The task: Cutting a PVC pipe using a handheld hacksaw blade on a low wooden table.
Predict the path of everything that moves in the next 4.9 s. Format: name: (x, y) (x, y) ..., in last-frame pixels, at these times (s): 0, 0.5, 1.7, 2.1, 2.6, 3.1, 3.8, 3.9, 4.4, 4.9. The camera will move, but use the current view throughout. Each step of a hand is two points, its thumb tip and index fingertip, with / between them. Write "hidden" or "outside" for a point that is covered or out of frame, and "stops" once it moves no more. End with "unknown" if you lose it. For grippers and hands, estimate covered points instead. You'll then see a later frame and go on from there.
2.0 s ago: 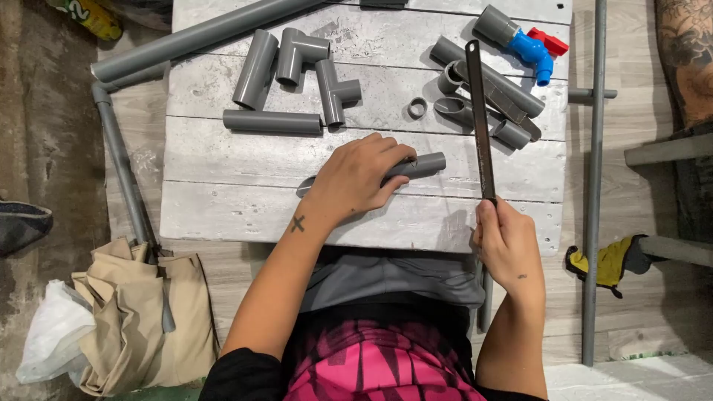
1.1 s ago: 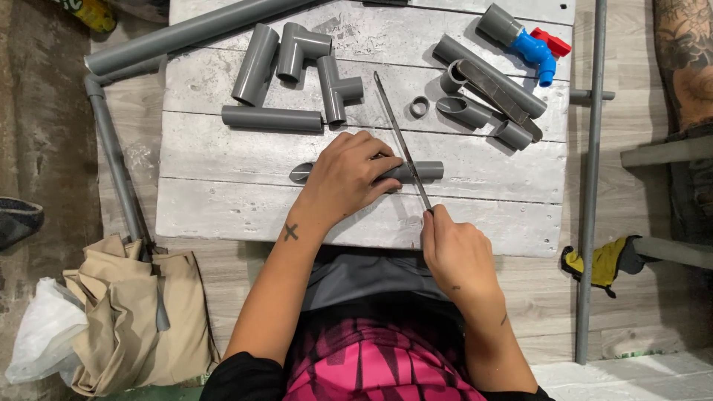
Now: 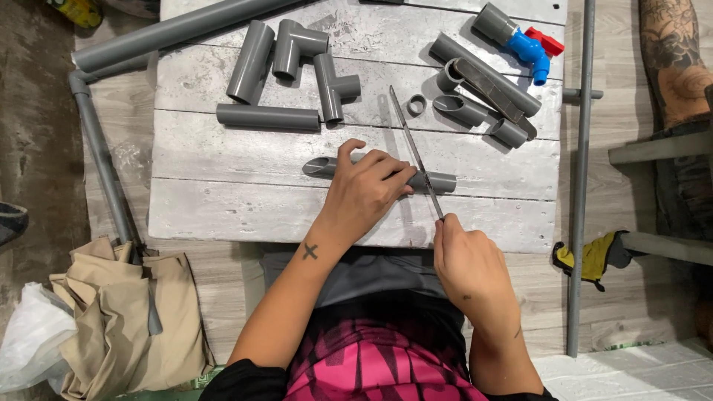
hacksaw blade with black taped grip: (420, 165) (422, 167) (418, 154) (418, 157) (421, 149) (425, 150) (425, 170) (431, 184) stops
left hand: (413, 185)/(411, 172) (414, 186)/(411, 172) (417, 189)/(413, 177) (416, 190)/(413, 178) (422, 197)/(417, 183) (424, 200)/(420, 186) (417, 189)/(415, 175) stops
right hand: (441, 221)/(447, 245) (441, 231)/(449, 255) (435, 214)/(441, 235) (435, 214)/(442, 237) (434, 210)/(440, 234) (436, 211)/(442, 234) (442, 231)/(449, 253) (449, 248)/(459, 269) (451, 245)/(458, 268) (452, 243)/(456, 262)

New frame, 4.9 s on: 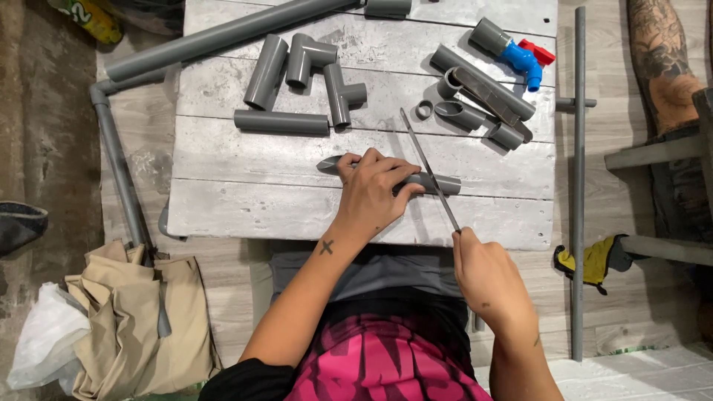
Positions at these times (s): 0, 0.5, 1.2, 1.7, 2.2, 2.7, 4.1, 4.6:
grey PVC pipe with slanted end: (389, 175) (386, 173) (386, 179) (392, 178) (393, 178) (390, 180) (409, 220) (406, 227)
hacksaw blade with black taped grip: (433, 182) (448, 195) (463, 147) (462, 148) (463, 149) (463, 154) stops
left hand: (421, 187)/(420, 174) (420, 182)/(414, 171) (417, 192)/(415, 177) (413, 186)/(430, 180) (403, 189)/(429, 179) (420, 194)/(429, 175) (413, 199)/(443, 191) (406, 207)/(438, 191)
right hand: (455, 237)/(460, 257) (473, 254)/(477, 276) (481, 199)/(496, 191) (482, 196)/(495, 189) (484, 198)/(496, 191) (494, 201)/(499, 203) stops

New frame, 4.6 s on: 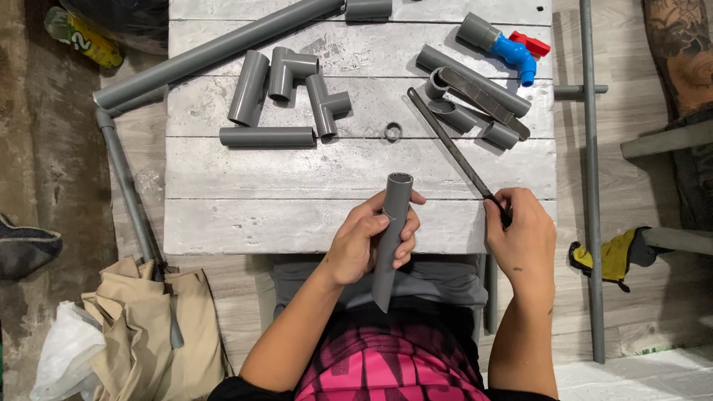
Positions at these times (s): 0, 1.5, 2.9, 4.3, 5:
grey PVC pipe with slanted end: (390, 239) (370, 204) (372, 208) stops
hacksaw blade with black taped grip: (458, 156) (408, 161) (399, 168) (400, 158) (393, 157)
left hand: (388, 220)/(423, 200) (398, 192)/(388, 164) (401, 194)/(390, 173) stops
right hand: (490, 201)/(499, 203) (439, 224)/(441, 220) (424, 230)/(424, 231) (426, 222)/(425, 222) (416, 215)/(418, 225)

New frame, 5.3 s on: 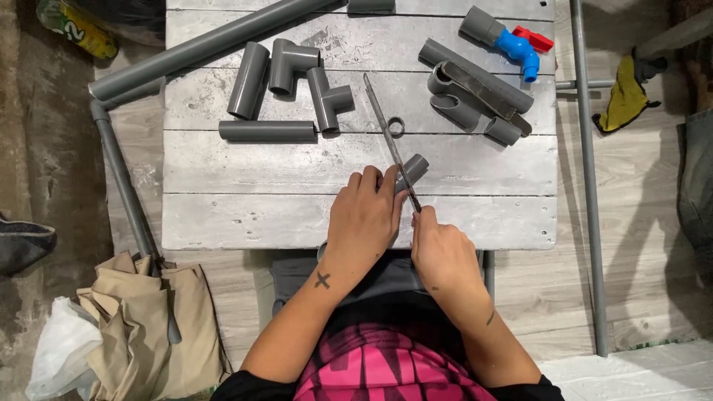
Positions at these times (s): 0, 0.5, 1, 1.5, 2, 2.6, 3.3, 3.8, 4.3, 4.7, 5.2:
hacksaw blade with black taped grip: (396, 155) (394, 151) (396, 151) (398, 152) (400, 148) (397, 142) (393, 134) (391, 136) (396, 141) (391, 146) (395, 147)
right hand: (418, 218)/(422, 231) (414, 211)/(420, 230) (416, 209)/(419, 230) (418, 210)/(421, 233) (418, 209)/(421, 231) (415, 200)/(417, 222) (412, 188)/(417, 212) (414, 189)/(421, 215) (418, 203)/(422, 226) stops

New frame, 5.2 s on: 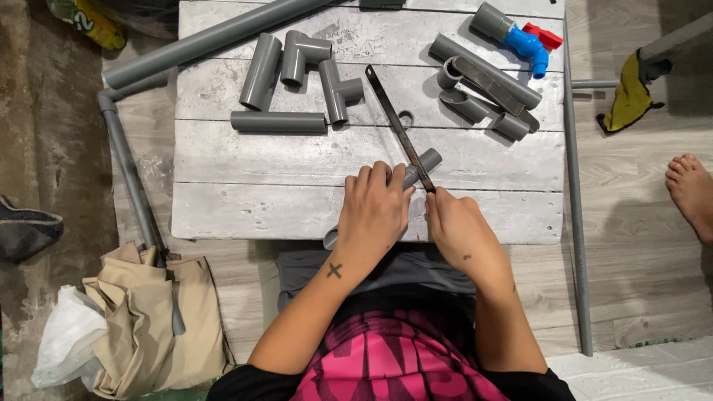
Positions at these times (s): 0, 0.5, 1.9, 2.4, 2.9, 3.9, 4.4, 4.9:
grey PVC pipe with slanted end: (382, 198) (382, 197) (402, 208) (411, 203) (416, 200) (419, 195) (412, 186) (413, 183)
hacksaw blade with black taped grip: (404, 140) (407, 142) (437, 144) (446, 142) (447, 147) (458, 160) (468, 159) (457, 158)
left hand: (411, 188)/(399, 169) (412, 187)/(402, 169) (433, 204)/(427, 186) (442, 199)/(437, 183) (447, 196)/(443, 181) (448, 195)/(445, 180) (443, 183)/(440, 166) (445, 180)/(438, 163)
right hand: (429, 192)/(433, 221) (430, 195)/(431, 225) (450, 200)/(444, 227) (459, 197)/(453, 225) (465, 201)/(459, 228) (475, 215)/(466, 241) (489, 214)/(483, 239) (469, 216)/(464, 240)

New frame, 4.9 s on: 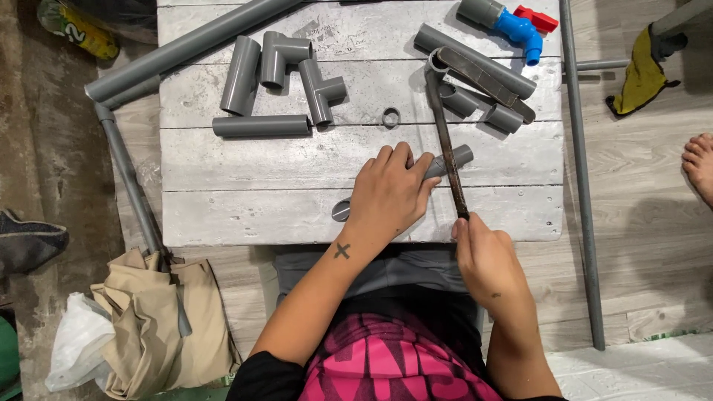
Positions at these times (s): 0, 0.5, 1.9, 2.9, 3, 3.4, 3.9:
grey PVC pipe with slanted end: (402, 183) (403, 183) (413, 192) (390, 212) (389, 218) (383, 228) (376, 218)
hacksaw blade with black taped grip: (449, 154) (447, 153) (454, 142) (552, 91) (556, 96) (535, 100) (512, 96)
left hand: (434, 178)/(427, 161) (434, 176)/(425, 159) (445, 187)/(438, 169) (419, 218)/(421, 186) (416, 227)/(420, 190) (420, 241)/(422, 208) (422, 220)/(412, 201)
right hand: (463, 214)/(459, 238) (459, 223)/(457, 247) (467, 203)/(456, 234) (511, 210)/(507, 231) (502, 210)/(513, 225) (464, 224)/(493, 237) (448, 217)/(474, 233)

